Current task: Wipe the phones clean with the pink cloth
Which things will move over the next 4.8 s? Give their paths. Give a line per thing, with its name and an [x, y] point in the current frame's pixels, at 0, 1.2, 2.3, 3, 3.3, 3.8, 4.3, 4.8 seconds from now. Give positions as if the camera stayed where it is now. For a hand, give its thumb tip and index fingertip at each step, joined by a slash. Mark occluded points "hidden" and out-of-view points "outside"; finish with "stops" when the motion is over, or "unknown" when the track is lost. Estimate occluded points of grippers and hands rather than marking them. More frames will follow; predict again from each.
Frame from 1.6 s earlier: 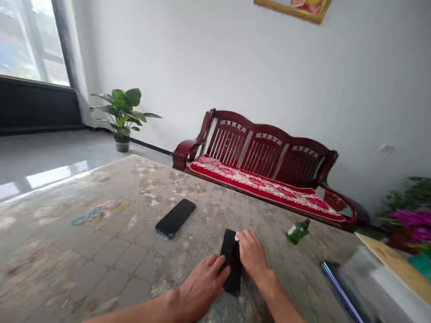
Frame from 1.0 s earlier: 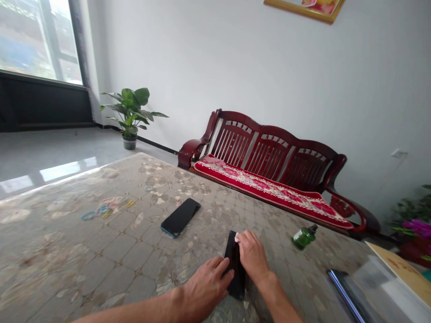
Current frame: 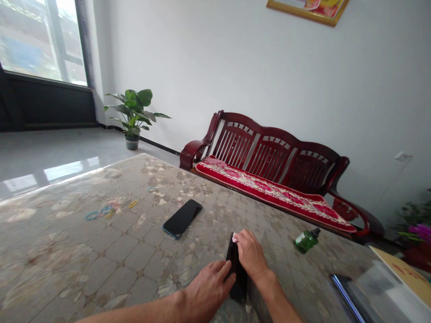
rose-gold phone with black screen: [236, 266] [236, 268] [235, 265] [236, 262] [234, 261] [233, 257] [231, 251] [227, 251]
small pink cloth: [234, 238] [230, 243] [239, 248] [241, 245] [237, 249] [241, 246] [247, 240] [243, 237]
left hand: [231, 295]/[236, 279] [228, 299]/[236, 281] [225, 293]/[236, 279] [243, 312]/[231, 272] [234, 291]/[229, 275] [242, 291]/[238, 262] [220, 274]/[230, 257] [215, 259]/[218, 262]
right hand: [240, 240]/[233, 244] [237, 245]/[230, 250] [246, 251]/[237, 255] [247, 248]/[239, 252] [246, 249]/[238, 253] [246, 248]/[238, 250] [252, 244]/[246, 241] [248, 243]/[239, 238]

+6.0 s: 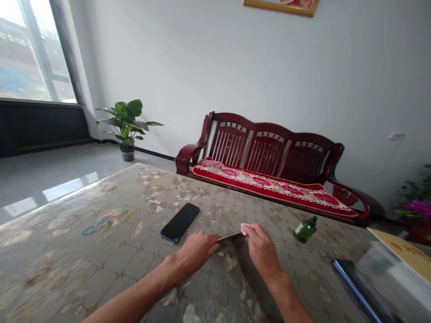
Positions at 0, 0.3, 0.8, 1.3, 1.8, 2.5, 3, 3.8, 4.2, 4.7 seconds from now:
rose-gold phone with black screen: [226, 239] [223, 241] [229, 238] [242, 234] [246, 232] [242, 230] [242, 229] [239, 231] stops
small pink cloth: [244, 229] [232, 233] [251, 227] [252, 229] [256, 224] [253, 223] [257, 222] [256, 226] [254, 224] [252, 227]
left hand: [215, 246]/[215, 250] [216, 245]/[217, 247] [214, 242]/[215, 244] [232, 238]/[234, 241] [243, 232]/[239, 235] [237, 228]/[238, 233] [238, 226]/[240, 229] [236, 222]/[242, 214] [237, 219]/[236, 219] [232, 218]/[233, 219]
right hand: [249, 234]/[240, 231] [240, 238]/[228, 234] [254, 229]/[249, 226] [254, 229]/[249, 227] [259, 228]/[253, 223] [259, 228]/[251, 219] [263, 228]/[254, 219] [256, 223]/[252, 220] [254, 224]/[249, 222] [251, 226]/[247, 224]

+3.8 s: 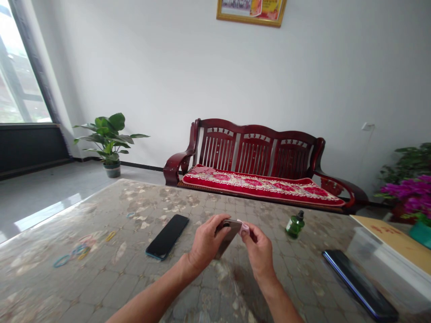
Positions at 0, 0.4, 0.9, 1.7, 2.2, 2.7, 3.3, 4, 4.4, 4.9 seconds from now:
rose-gold phone with black screen: [228, 237] [223, 240] [225, 239] [218, 241] [222, 259] [222, 269] [221, 273] [223, 267] stops
small pink cloth: [244, 229] [241, 227] [240, 231] [232, 251] [231, 245] [227, 253] [227, 255] [225, 257] [227, 245] [228, 252]
left hand: [224, 227]/[229, 219] [224, 225]/[224, 225] [220, 224]/[221, 225] [215, 221]/[214, 222] [221, 226]/[220, 225] [221, 235]/[224, 234] [224, 239]/[226, 238] [215, 279]/[221, 283] [221, 297]/[224, 293] [223, 292]/[224, 294]
right hand: [242, 227]/[239, 223] [240, 227]/[237, 226] [239, 230]/[235, 228] [233, 249]/[227, 254] [233, 247]/[227, 245] [231, 255]/[224, 259] [230, 257]/[223, 262] [231, 260]/[224, 267] [232, 245]/[225, 250] [235, 255]/[226, 259]

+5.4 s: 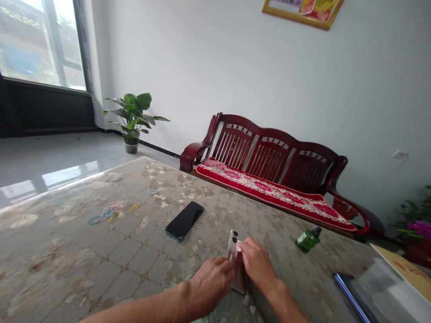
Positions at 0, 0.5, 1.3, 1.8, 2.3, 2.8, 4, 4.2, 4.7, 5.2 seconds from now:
small pink cloth: [239, 246] [238, 243] [230, 237] [234, 244] [236, 245] [239, 246] [242, 252] [244, 249] [243, 253] [241, 252]
right hand: [246, 249]/[237, 252] [244, 245]/[236, 249] [235, 237]/[227, 241] [241, 247]/[231, 249] [242, 250]/[233, 254] [246, 249]/[236, 252] [244, 257]/[237, 260] [245, 251]/[239, 256] [246, 258]/[238, 261] [244, 256]/[237, 261]

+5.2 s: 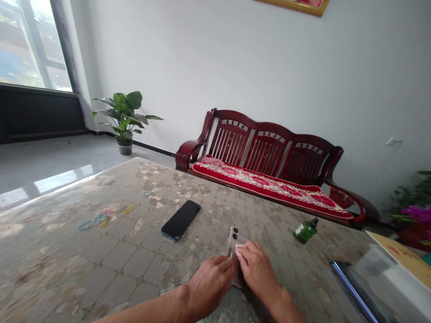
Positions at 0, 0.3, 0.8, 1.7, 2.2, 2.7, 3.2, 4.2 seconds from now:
rose-gold phone with black screen: [235, 257] [237, 253] [235, 254] [233, 251] [236, 250] [237, 248] [238, 246] [235, 249]
small pink cloth: [239, 248] [239, 236] [234, 236] [233, 240] [237, 243] [240, 250] [240, 257] [241, 257]
left hand: [234, 283]/[232, 284] [229, 276]/[233, 273] [227, 273]/[230, 274] [231, 275]/[230, 280] [229, 271]/[233, 277] [229, 269]/[234, 276] [228, 269]/[233, 276] [228, 242]/[247, 237]
right hand: [242, 252]/[236, 257] [241, 239]/[236, 247] [237, 239]/[232, 246] [236, 243]/[232, 251] [239, 245]/[236, 253] [242, 251]/[238, 258] [244, 264]/[237, 268] [247, 267]/[238, 265]

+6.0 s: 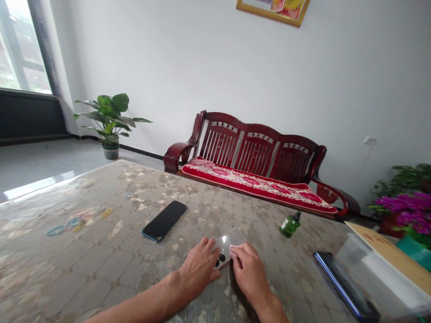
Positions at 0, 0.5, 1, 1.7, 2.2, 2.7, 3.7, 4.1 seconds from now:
rose-gold phone with black screen: [228, 248] [226, 251] [230, 258] stops
small pink cloth: [232, 249] [232, 246] [227, 242] [228, 230] [225, 229] [227, 231] [234, 235] [235, 233]
left hand: [219, 275]/[218, 259] [224, 285]/[221, 269] [227, 289]/[229, 287] [224, 288]/[234, 287] [224, 287]/[234, 285] [221, 286]/[237, 284] [227, 282]/[230, 286] [227, 282]/[231, 285]
right hand: [237, 252]/[230, 251] [236, 247]/[229, 250] [230, 240]/[223, 243] [231, 233]/[225, 235] [228, 232]/[221, 234] [229, 234]/[222, 236] [236, 237]/[229, 239] [237, 236]/[231, 237]

